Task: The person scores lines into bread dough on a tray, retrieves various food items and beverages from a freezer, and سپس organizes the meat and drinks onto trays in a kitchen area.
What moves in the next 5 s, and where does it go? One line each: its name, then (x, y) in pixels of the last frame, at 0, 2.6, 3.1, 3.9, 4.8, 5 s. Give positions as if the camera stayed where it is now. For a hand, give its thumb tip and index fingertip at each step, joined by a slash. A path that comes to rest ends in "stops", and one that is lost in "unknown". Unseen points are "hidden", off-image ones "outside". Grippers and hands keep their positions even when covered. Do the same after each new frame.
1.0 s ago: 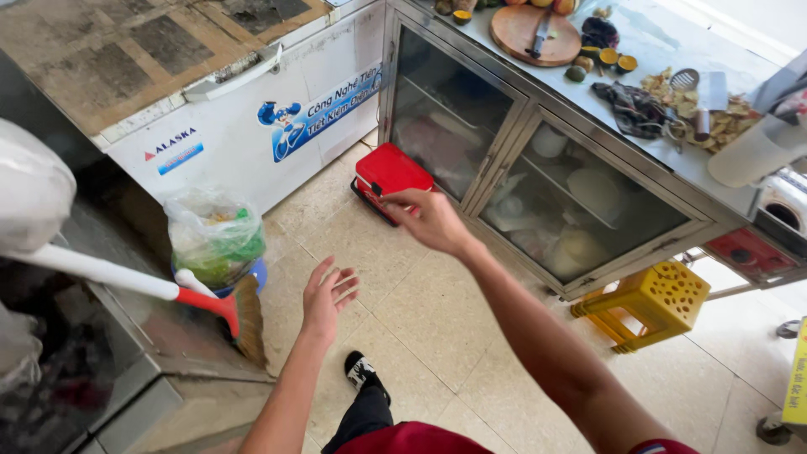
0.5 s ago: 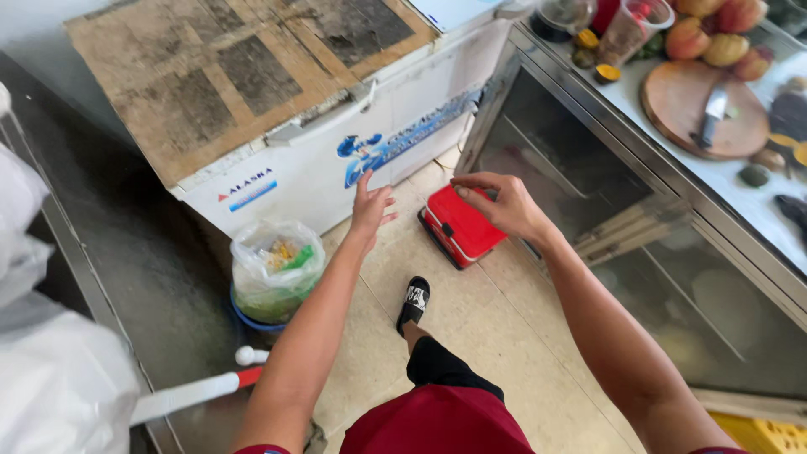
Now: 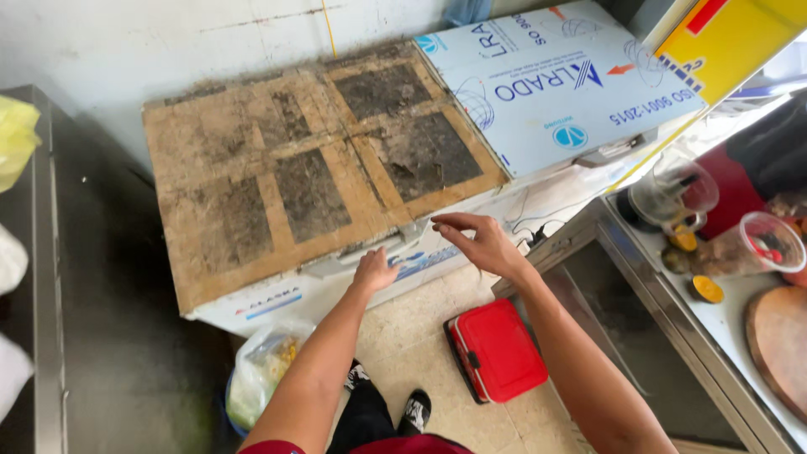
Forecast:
small metal tray of sliced meat: hidden (368, 278) (368, 278) (384, 265) (388, 254) (396, 247)
white bowl of dark sauce with spoon: hidden (352, 287) (352, 287) (356, 268) (352, 251) (349, 239)
left hand: (399, 267)/(382, 248) (349, 228)/(348, 219) (344, 252)/(345, 246) (336, 251)/(340, 248) (339, 267)/(340, 267) (348, 272)/(347, 273)
right hand: (444, 229)/(436, 219) (409, 139)/(408, 143) (392, 294)/(394, 290) (402, 279)/(402, 273) (414, 269)/(412, 261) (420, 263)/(417, 258)

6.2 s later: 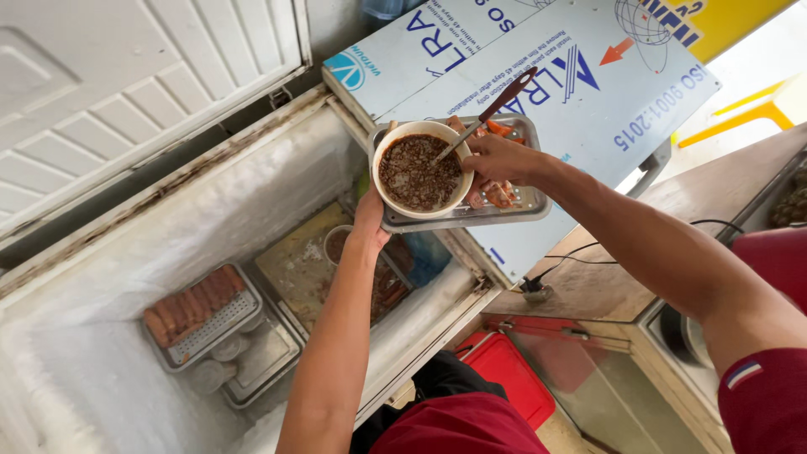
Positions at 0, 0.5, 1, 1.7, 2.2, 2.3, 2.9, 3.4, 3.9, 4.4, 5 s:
small metal tray of sliced meat: (462, 177) (479, 145) (472, 143) (465, 158) (533, 118) stops
white bowl of dark sauce with spoon: (422, 170) (463, 121) (457, 116) (464, 108) (494, 87) (497, 86) (551, 83) (560, 98) (630, 78) stops
large steel tray with shredded meat and bowl: (322, 265) (322, 265) (322, 265) (322, 265) (322, 265) (322, 265) (322, 265) (322, 265) (322, 265) (322, 265) (352, 193)
left hand: (376, 172)/(397, 170) (393, 156)/(408, 162) (392, 150)/(408, 161) (398, 156)/(410, 164) (433, 110)/(453, 115) (437, 110)/(465, 120) (387, 177)/(398, 175) (384, 194)/(388, 191) (348, 190)/(356, 188) (335, 233)/(340, 234) (322, 252)/(311, 249)
right hand: (465, 166)/(456, 163) (480, 145)/(470, 146) (477, 141)/(468, 142) (492, 130)/(483, 131) (528, 107)/(521, 116) (529, 108)/(522, 117) (575, 110)/(566, 116) (575, 127)/(566, 129) (476, 133)/(466, 138) (405, 199)/(409, 205) (433, 208)/(439, 212)

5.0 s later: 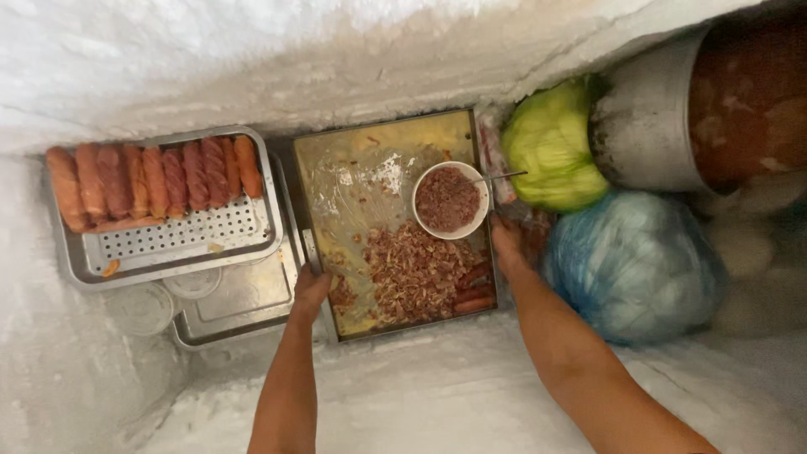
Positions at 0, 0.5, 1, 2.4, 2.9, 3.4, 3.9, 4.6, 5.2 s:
large steel tray with shredded meat and bowl: (396, 224) (395, 250) (379, 427) hidden outside outside outside hidden hidden
left hand: (330, 272)/(313, 262) (330, 273)/(308, 272) (303, 365)/(296, 369) unknown
right hand: (495, 215)/(499, 217) (507, 200)/(505, 209) (511, 225)/(508, 233) outside outside outside outside (417, 451)/(394, 409) (342, 213)/(345, 211)

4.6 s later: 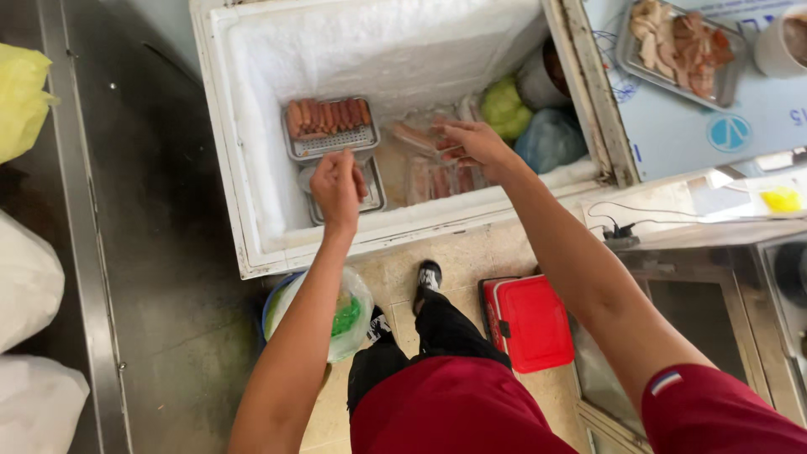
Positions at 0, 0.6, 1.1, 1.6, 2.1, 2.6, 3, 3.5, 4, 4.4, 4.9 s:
perforated metal tray of sausages: (330, 126) (330, 126) (352, 80) (351, 39) outside outside outside outside hidden hidden hidden
left hand: (351, 153)/(355, 167) (334, 137)/(341, 139) (343, 128)/(349, 129) (336, 127)/(343, 129) (375, 62)/(386, 67) outside/(424, 12) (414, 4)/(416, 23) (372, 13)/(378, 26) (302, 62)/(313, 67) (315, 99)/(332, 100) (313, 83)/(332, 87)
right hand: (449, 128)/(439, 127) (401, 138)/(402, 140) (397, 139)/(397, 132) (418, 121)/(417, 114) (530, 24)/(524, 22) outside outside outside (402, 69)/(398, 71) (384, 151)/(383, 152) (382, 139)/(381, 152)

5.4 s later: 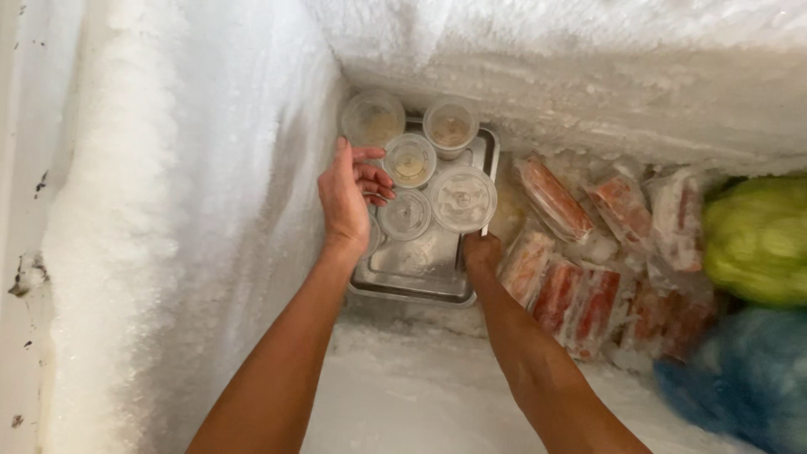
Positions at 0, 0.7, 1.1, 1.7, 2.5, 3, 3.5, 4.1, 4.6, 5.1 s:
metal tray with lidded plastic cups: (419, 208) (473, 285) outside hidden hidden hidden hidden hidden hidden outside
left hand: (341, 143)/(381, 156) outside outside/(527, 43) unknown
right hand: (472, 223)/(473, 237) (621, 288)/(614, 328) outside unknown

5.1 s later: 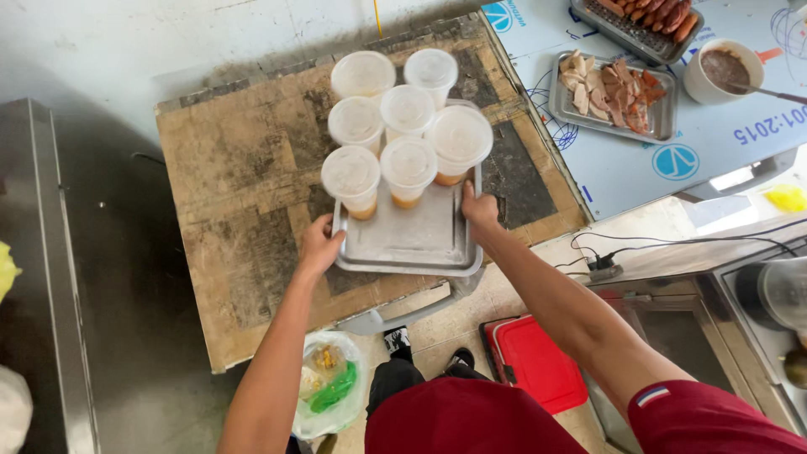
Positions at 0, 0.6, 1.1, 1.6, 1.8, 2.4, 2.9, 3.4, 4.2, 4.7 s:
metal tray with lidded plastic cups: (407, 183) (373, 189) hidden hidden hidden hidden hidden hidden hidden hidden
left hand: (343, 230)/(337, 218) (318, 259)/(314, 267) (598, 322)/(580, 333) outside outside outside outside outside outside outside
right hand: (466, 182)/(469, 202) (451, 199)/(459, 210) (698, 305)/(682, 301) outside outside outside outside outside outside outside

